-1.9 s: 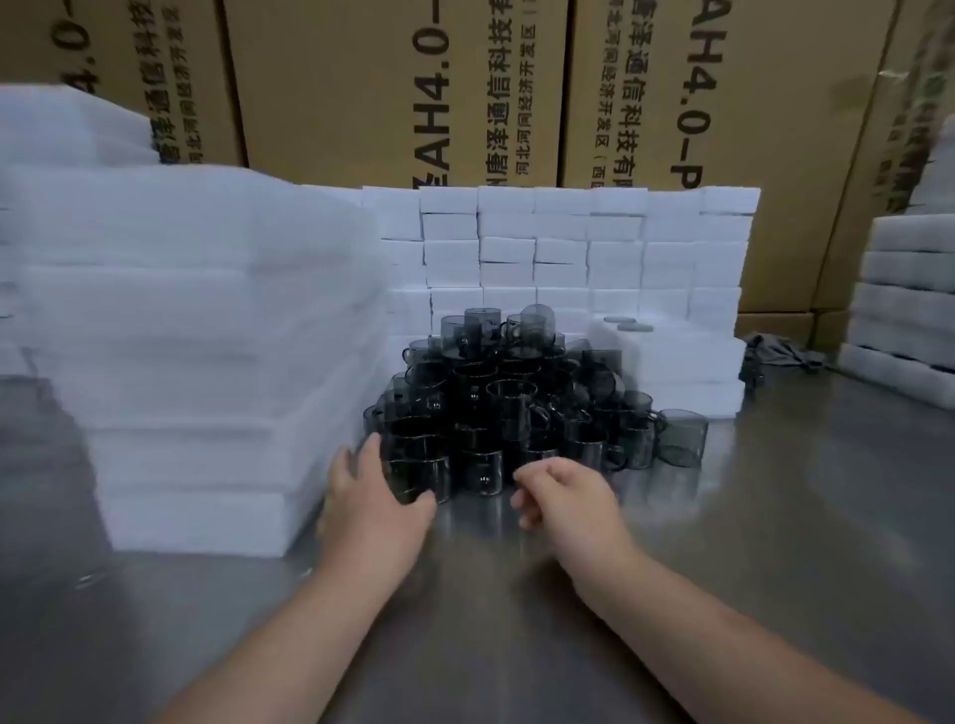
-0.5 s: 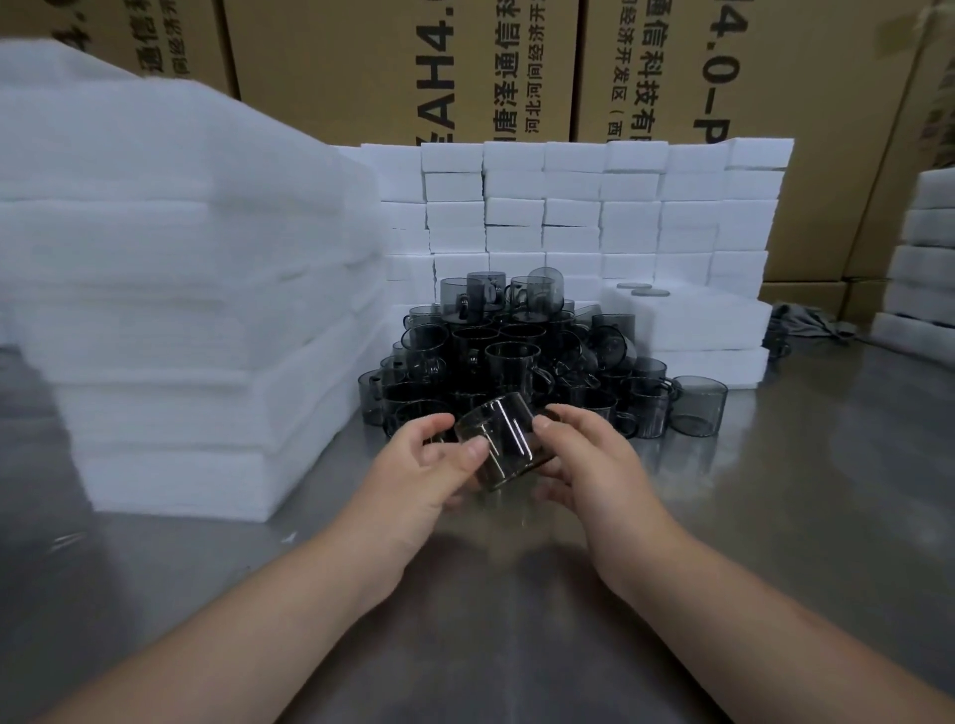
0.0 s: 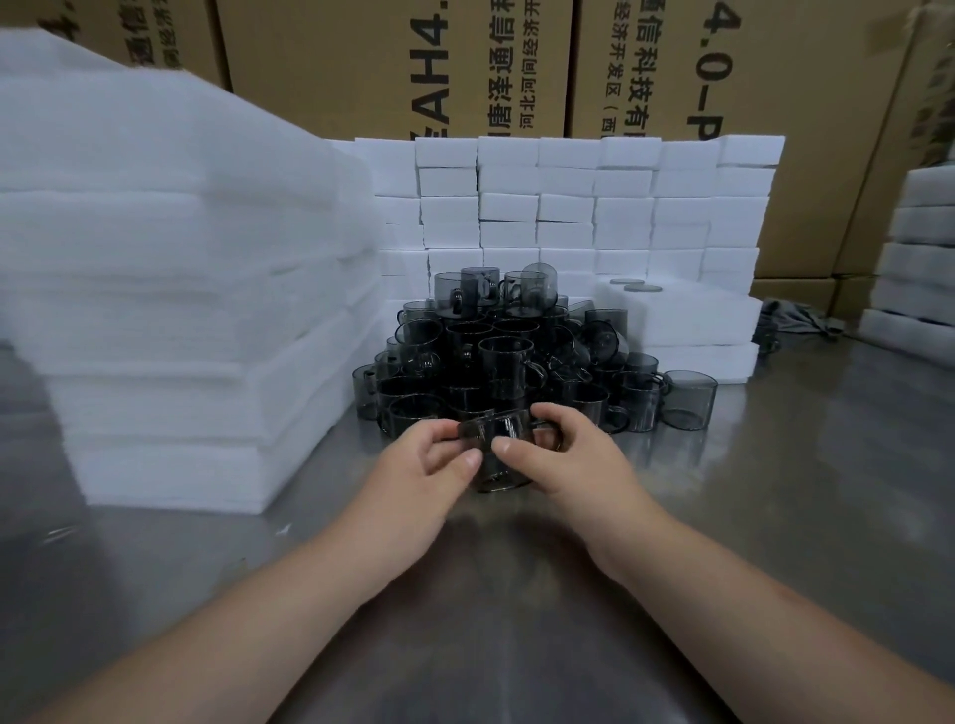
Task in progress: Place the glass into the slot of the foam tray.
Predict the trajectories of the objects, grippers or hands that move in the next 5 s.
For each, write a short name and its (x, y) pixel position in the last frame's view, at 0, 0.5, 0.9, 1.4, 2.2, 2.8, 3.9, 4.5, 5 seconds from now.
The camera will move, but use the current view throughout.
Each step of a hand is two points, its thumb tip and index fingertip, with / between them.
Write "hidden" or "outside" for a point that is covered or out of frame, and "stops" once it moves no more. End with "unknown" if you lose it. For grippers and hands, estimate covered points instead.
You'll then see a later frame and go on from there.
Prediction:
smoky glass mug: (500, 449) hidden hidden hidden (706, 312) (691, 305) (666, 298) (615, 317) (558, 372)
white foam tray with six slots: (164, 137) (164, 137) hidden hidden (558, 485) (576, 513) (580, 518) (578, 493) (564, 504)

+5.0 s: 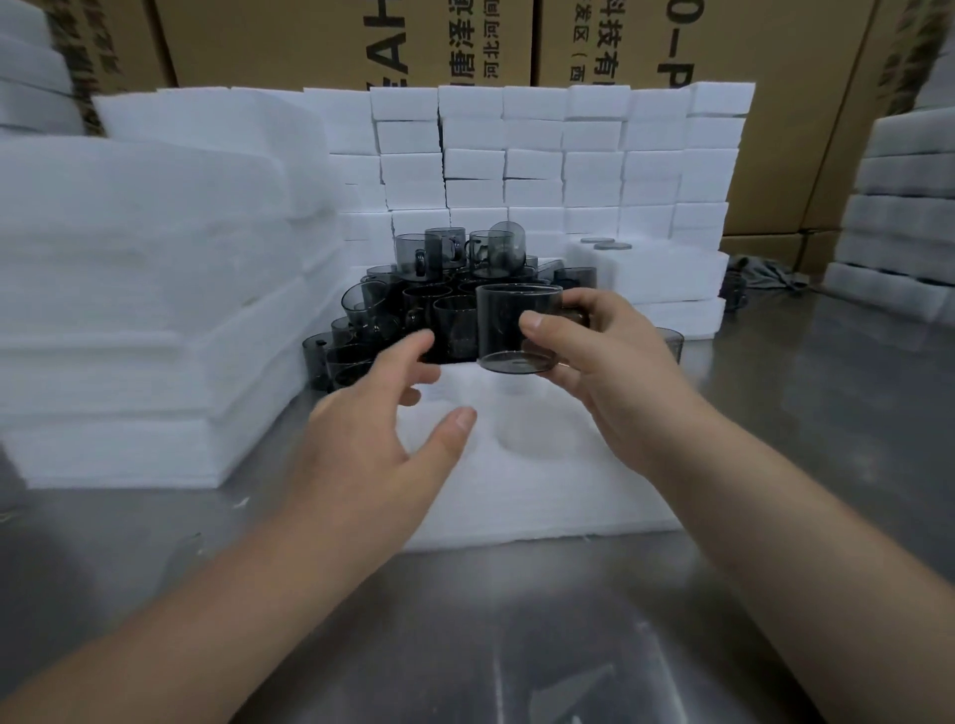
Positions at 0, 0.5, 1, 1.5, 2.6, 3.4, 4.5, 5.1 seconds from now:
smoky glass mug: (519, 328) (486, 347) (467, 343) (464, 344) (471, 322) (523, 327) (487, 348) (423, 369)
left hand: (478, 416)/(462, 328) (485, 427)/(474, 302) (449, 408)/(435, 302) (436, 394)/(424, 301) (441, 396)/(452, 305) (477, 443)/(453, 291) (452, 394)/(451, 294) (435, 365)/(371, 301)
right hand: (511, 318)/(536, 294) (490, 334)/(502, 308) (524, 360)/(490, 313) (503, 349)/(489, 310) (476, 360)/(466, 278) (488, 346)/(481, 333) (437, 391)/(463, 293) (506, 359)/(476, 283)

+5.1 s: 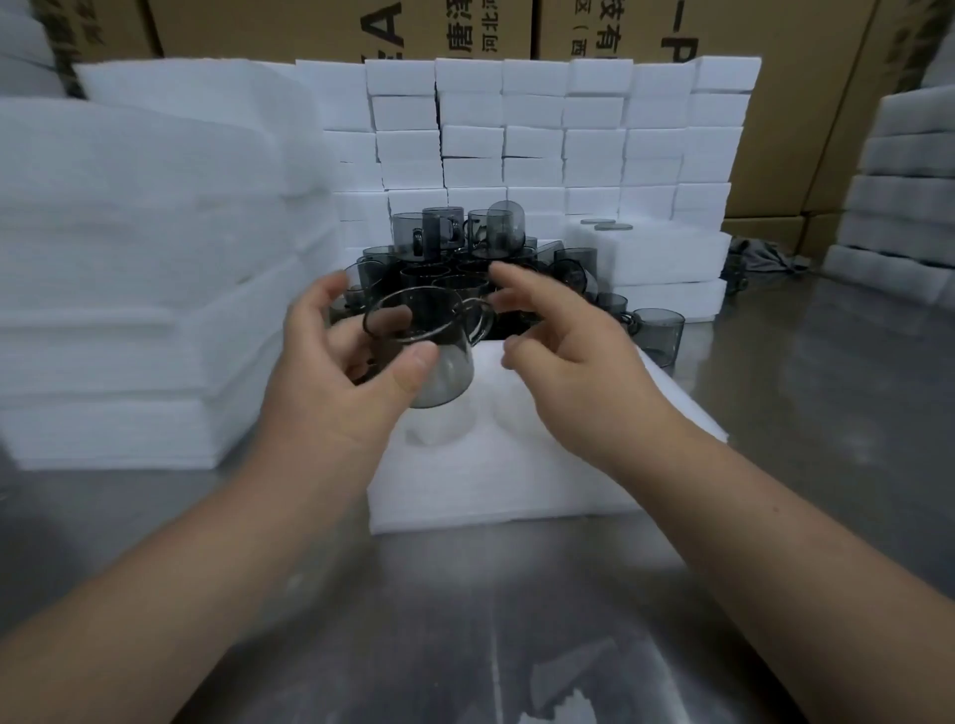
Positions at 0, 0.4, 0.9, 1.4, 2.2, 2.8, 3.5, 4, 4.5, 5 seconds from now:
smoky glass mug: (422, 345) (386, 322) (430, 330) (409, 329) (438, 337) (427, 343) (428, 349) (434, 360) (444, 364) (441, 366)
left hand: (435, 341)/(369, 274) (355, 293)/(324, 260) (394, 318)/(395, 261) (421, 318)/(389, 249) (455, 298)/(428, 275) (446, 305)/(415, 279) (446, 324)/(418, 303) (414, 334)/(441, 345) (435, 343)/(462, 338) (447, 363)/(476, 342)
right hand: (507, 337)/(476, 258) (494, 320)/(489, 250) (476, 344)/(454, 310) (480, 359)/(440, 320) (497, 357)/(467, 302) (484, 369)/(442, 326) (475, 370)/(442, 332) (469, 373)/(446, 334) (470, 374)/(439, 351) (470, 373)/(443, 367)

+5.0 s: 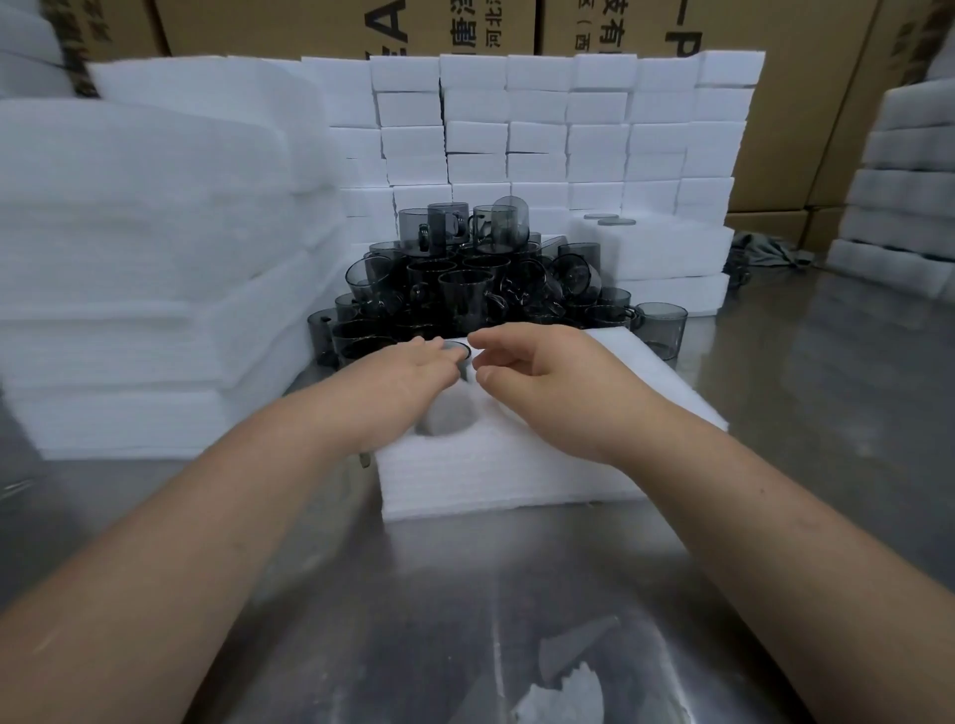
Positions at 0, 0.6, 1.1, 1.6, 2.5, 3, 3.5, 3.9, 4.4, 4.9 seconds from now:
smoky glass mug: hidden (373, 354) (357, 336) (449, 311) (510, 303) (518, 281) (497, 295) (460, 268) (481, 262) (494, 267)
left hand: (455, 356)/(482, 335) (359, 356)/(365, 314) (364, 322)/(363, 324) (469, 313)/(449, 293) (444, 308)/(446, 222) (488, 346)/(454, 215) (469, 315)/(468, 273) (433, 272)/(450, 296) (451, 284)/(477, 266) (465, 309)/(474, 249)
right hand: (478, 365)/(452, 359) (475, 367)/(454, 352) (472, 366)/(452, 337) (453, 365)/(466, 273) (464, 352)/(492, 280) (487, 300)/(494, 302) (540, 265)/(475, 311) (530, 285)/(499, 286) (528, 272)/(483, 323) (536, 263)/(485, 323)

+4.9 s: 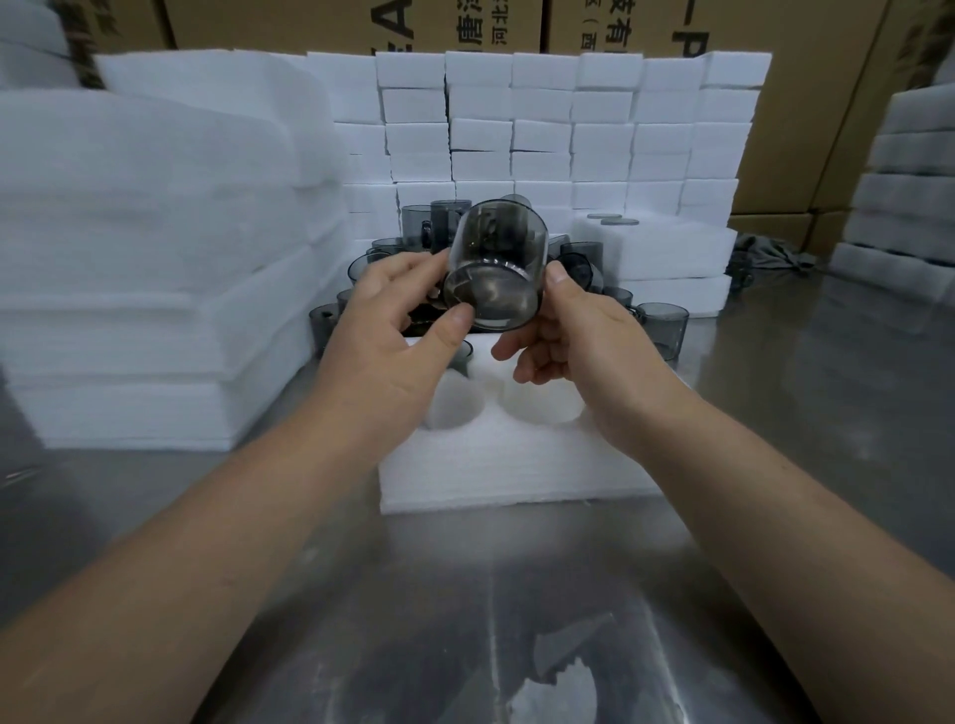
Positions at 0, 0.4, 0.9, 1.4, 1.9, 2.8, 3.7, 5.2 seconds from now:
smoky glass mug: (495, 264) (487, 275) (466, 285) (452, 286) (414, 255) (454, 280) (519, 282) (521, 335)
left hand: (466, 305)/(476, 246) (470, 318)/(464, 241) (495, 329)/(493, 289) (508, 323)/(498, 296) (413, 230)/(458, 255) (486, 309)/(487, 270) (491, 322)/(493, 289) (505, 377)/(498, 341)
right hand: (537, 261)/(486, 320) (508, 274)/(491, 310) (510, 306)/(492, 277) (520, 316)/(488, 277) (526, 303)/(512, 263) (511, 297)/(516, 264) (538, 282)/(556, 279) (544, 330)/(559, 346)

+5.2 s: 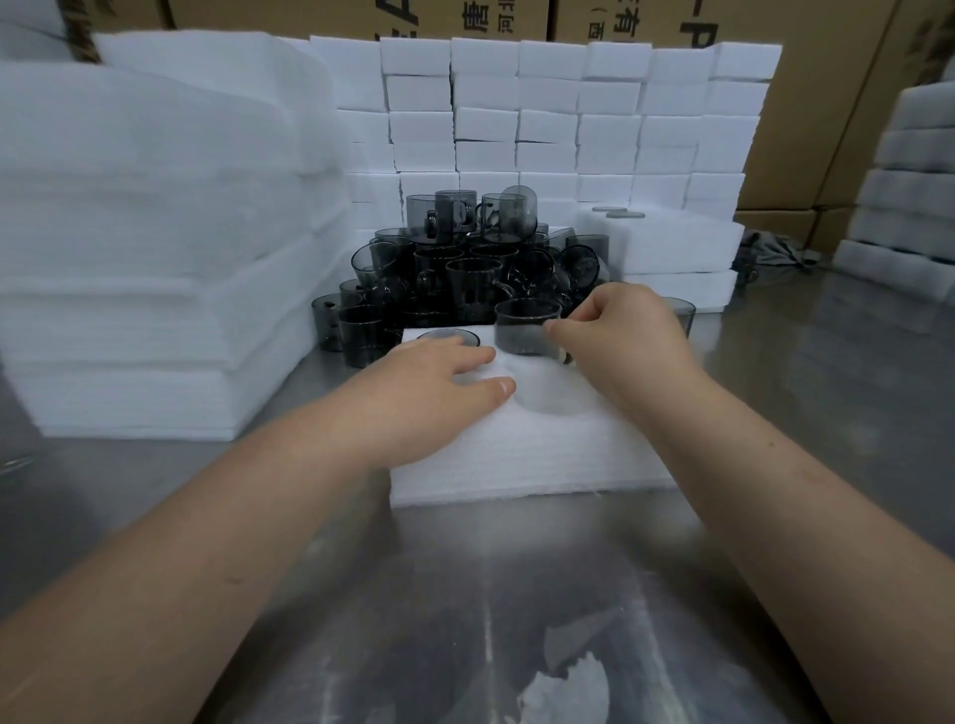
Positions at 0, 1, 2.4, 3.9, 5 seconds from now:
smoky glass mug: (475, 285) (475, 285) (467, 243) (500, 307) (491, 306)
left hand: (514, 369)/(505, 333) (390, 310)/(413, 299) (418, 337)/(425, 316) (499, 328)/(475, 263) (469, 305)/(497, 324)
right hand: (553, 322)/(568, 338) (515, 340)/(524, 362) (454, 262)/(472, 247) (548, 268)/(506, 284) (506, 311)/(514, 263)

